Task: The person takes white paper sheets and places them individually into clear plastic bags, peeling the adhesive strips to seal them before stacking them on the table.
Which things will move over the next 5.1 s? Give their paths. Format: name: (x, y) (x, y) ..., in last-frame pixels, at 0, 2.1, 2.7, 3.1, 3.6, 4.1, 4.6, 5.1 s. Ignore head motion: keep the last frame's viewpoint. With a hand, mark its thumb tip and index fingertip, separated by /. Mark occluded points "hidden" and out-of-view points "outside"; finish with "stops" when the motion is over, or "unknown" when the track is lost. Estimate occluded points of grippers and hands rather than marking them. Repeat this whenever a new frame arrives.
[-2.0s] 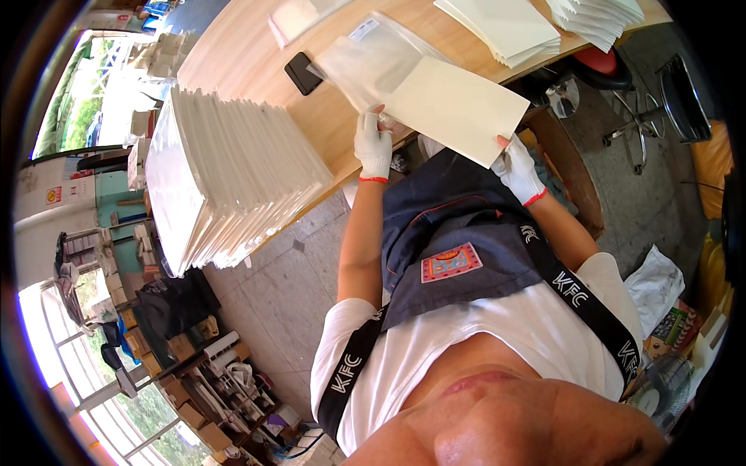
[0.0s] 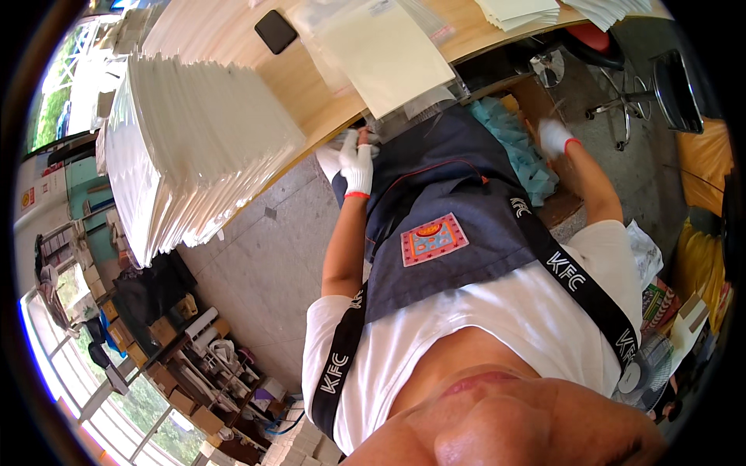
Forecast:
white paper sheet: (387, 56) (126, 174) (122, 163) stops
clear plastic bag: (387, 58) (126, 174) (122, 163) stops
white paper sheet: (515, 7) (515, 7) outside outside (442, 108) (442, 79) (432, 76) (391, 49)
clear plastic bag: hidden (360, 30) (360, 30) (372, 26) (367, 25) (364, 20) (365, 32) (391, 52)
left hand: (368, 136)/(369, 132) (158, 257)/(149, 241) (353, 134)/(348, 117) (361, 83)/(360, 70) (345, 88)/(349, 70) (360, 89)/(362, 72) (402, 93)/(402, 86) (398, 121)/(404, 121)
right hand: (546, 141)/(550, 139) (213, 103)/(230, 110) (519, 16)/(510, 20) outside (500, 108)/(486, 104) (481, 112)/(476, 106) (468, 114)/(459, 110) (426, 114)/(413, 118)

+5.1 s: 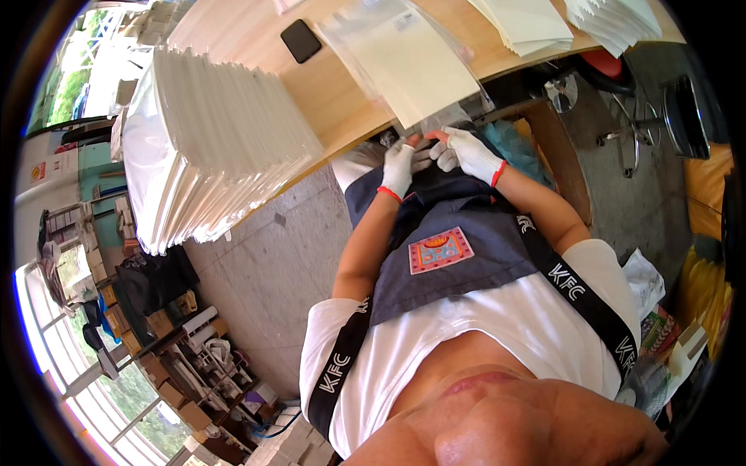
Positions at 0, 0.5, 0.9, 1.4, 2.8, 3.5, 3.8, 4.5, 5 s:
white paper sheet: (411, 68) (411, 71) (416, 77) (412, 73) (421, 76) (416, 85) (416, 85) (351, 77) (150, 145)
clear plastic bag: (411, 70) (411, 73) (416, 79) (413, 75) (421, 79) (416, 85) (416, 85) (350, 77) (151, 145)
left hand: (413, 137)/(419, 138) (397, 147)/(404, 145) (385, 146)/(385, 144) (408, 141)/(404, 140) (412, 143)/(408, 143) (395, 154)/(398, 148) (387, 137)/(386, 135) (333, 159)/(324, 164) (158, 243)/(148, 226)
right hand: (441, 132)/(428, 135) (415, 147)/(415, 142) (557, 140)/(560, 142) (470, 125)/(456, 114) (562, 139)/(562, 138) (474, 118)/(476, 116) (466, 106)/(472, 109) (436, 79)/(425, 80) (192, 101)/(214, 112)

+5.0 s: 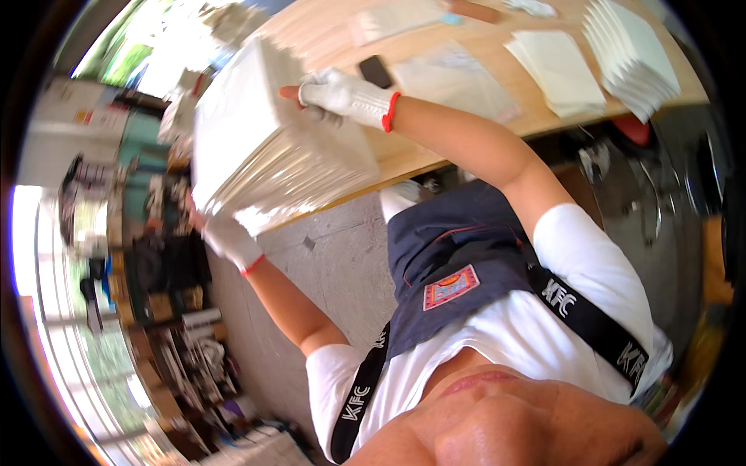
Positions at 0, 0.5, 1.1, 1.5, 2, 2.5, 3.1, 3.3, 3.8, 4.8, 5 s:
white paper sheet: (559, 70) (558, 72) (542, 75) (504, 168) (505, 147) (497, 139) (462, 116) (461, 118) (457, 120) (458, 125) (455, 138)
clear plastic bag: (455, 87) (455, 87) (461, 94) (457, 93) (449, 86) (443, 91) (462, 117) (461, 121) (458, 123) (458, 126) (455, 138)
left hand: (204, 217)/(198, 200) (410, 216)/(410, 204) (436, 141)/(436, 129) (424, 140)/(430, 131) (434, 145)/(441, 132) (462, 143)/(460, 136) (461, 188)/(465, 183) (447, 182)/(451, 185) (438, 187)/(445, 186) (447, 188)/(444, 185) (431, 184)/(429, 186)
right hand: (291, 94)/(304, 111) (565, 105)/(557, 106) (578, 103)/(571, 96) (546, 185)/(535, 180) (529, 184)/(526, 179) (530, 178)/(524, 174) (484, 175)/(473, 172) (477, 164)/(467, 150) (450, 188)/(454, 180) (510, 161)/(503, 153) (500, 163)/(505, 162)

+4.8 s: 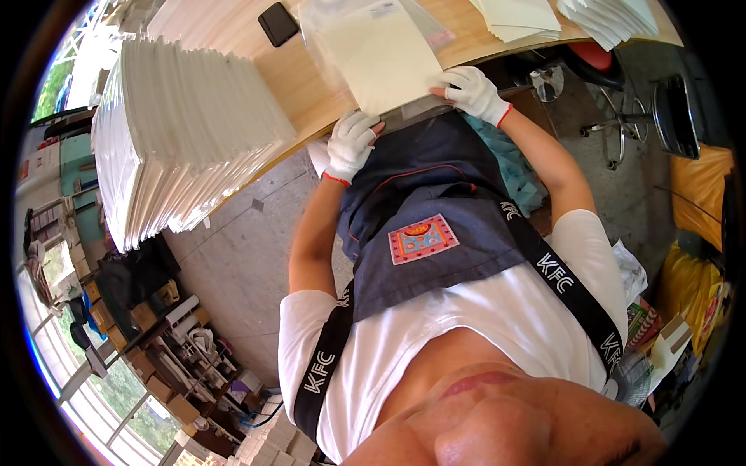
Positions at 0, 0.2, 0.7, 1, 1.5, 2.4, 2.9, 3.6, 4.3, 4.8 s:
white paper sheet: (385, 58) (384, 72) (375, 63) (180, 122) (117, 144) stops
clear plastic bag: (385, 61) (384, 72) (375, 63) (180, 122) (117, 144) stops
white paper sheet: (519, 12) (519, 12) (519, 12) (519, 12) (519, 12) outside (439, 124) (442, 83) (427, 82) (425, 59)
clear plastic bag: hidden hidden hidden (374, 22) (374, 22) (380, 24) (379, 22) (371, 16) (359, 24) (350, 28)
left hand: (379, 130)/(376, 128) (362, 127)/(361, 129) (364, 114)/(358, 118) (157, 236)/(133, 226) (165, 249)/(158, 238) (361, 88)/(361, 74) (349, 80)/(351, 66) (359, 88)/(369, 70) (367, 98)/(371, 94) (342, 73)/(349, 75)
right hand: (452, 93)/(443, 85) (442, 94)/(448, 92) (441, 94)/(440, 99) (280, 66)/(298, 89) (318, 30)/(303, 45) (522, 3)/(515, 2) (490, 100)/(478, 108) (481, 107)/(475, 104) (475, 104)/(469, 105) (476, 72)/(470, 70)

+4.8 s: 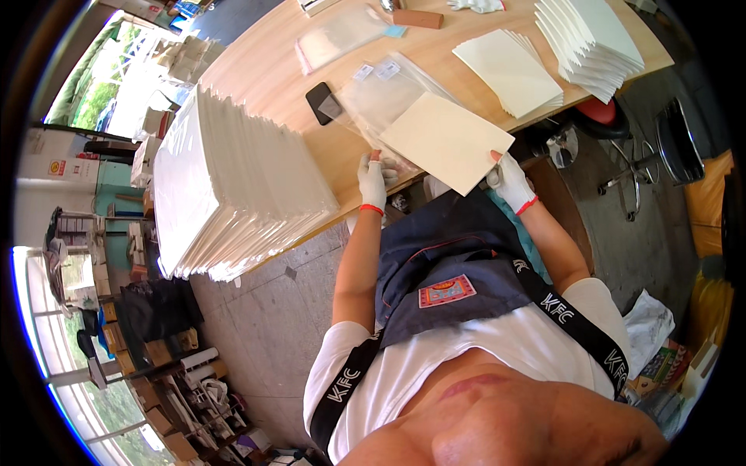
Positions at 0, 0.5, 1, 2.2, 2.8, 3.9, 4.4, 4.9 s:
white paper sheet: (448, 142) (424, 144) (439, 159) (414, 133) (414, 143) (398, 143) (169, 180) (174, 186)
clear plastic bag: (385, 114) (370, 130) (403, 121) (415, 137) (414, 147) (398, 143) (168, 181) (174, 186)
left hand: (378, 155)/(384, 156) (390, 162)/(388, 161) (431, 193)/(434, 188) (402, 202)/(409, 202) (397, 199)/(400, 190) (392, 199)/(381, 192) (150, 260)/(147, 246) (337, 270)/(331, 261)
right hand: (492, 150)/(487, 148) (475, 154)/(467, 153) (479, 188)/(473, 185) (414, 207)/(415, 200) (515, 178)/(519, 171) (459, 169)/(452, 171) (210, 166)/(223, 176) (518, 109)/(517, 112)

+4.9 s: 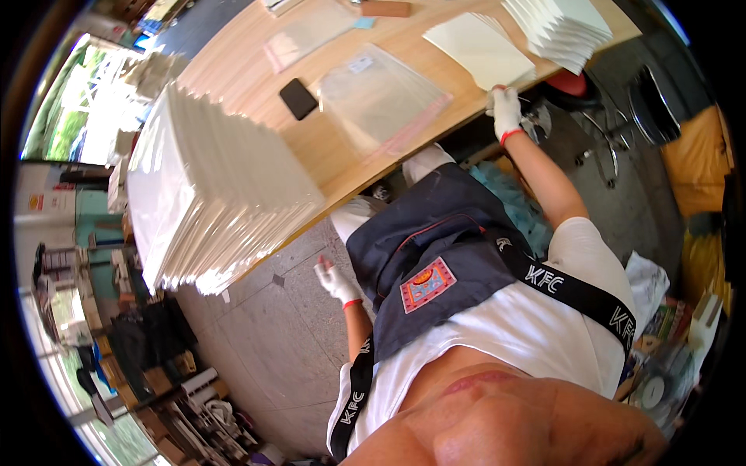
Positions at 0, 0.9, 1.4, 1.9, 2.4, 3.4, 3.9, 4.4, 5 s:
white paper sheet: (478, 51) (458, 72) (449, 162) (457, 163) (444, 134) (432, 137) (403, 114) (405, 118) (404, 123)
clear plastic bag: (380, 103) (381, 99) (383, 92) (382, 93) (377, 91) (376, 100) (403, 115) (405, 120) (405, 125)
left hand: (328, 265)/(321, 256) (368, 151)/(365, 138) (370, 148)/(366, 139) (377, 146)/(375, 136) (366, 142)/(369, 132) (420, 168)/(421, 163) (408, 183)/(413, 181) (395, 189)/(402, 187) (382, 195)/(385, 193)
right hand: (494, 87)/(493, 90) (508, 82)/(500, 78) (499, 156)/(483, 158) (508, 151)/(492, 152) (487, 152)/(477, 146) (466, 172)/(461, 168) (429, 174)/(420, 166) (407, 180)/(408, 175) (538, 178)/(546, 179)

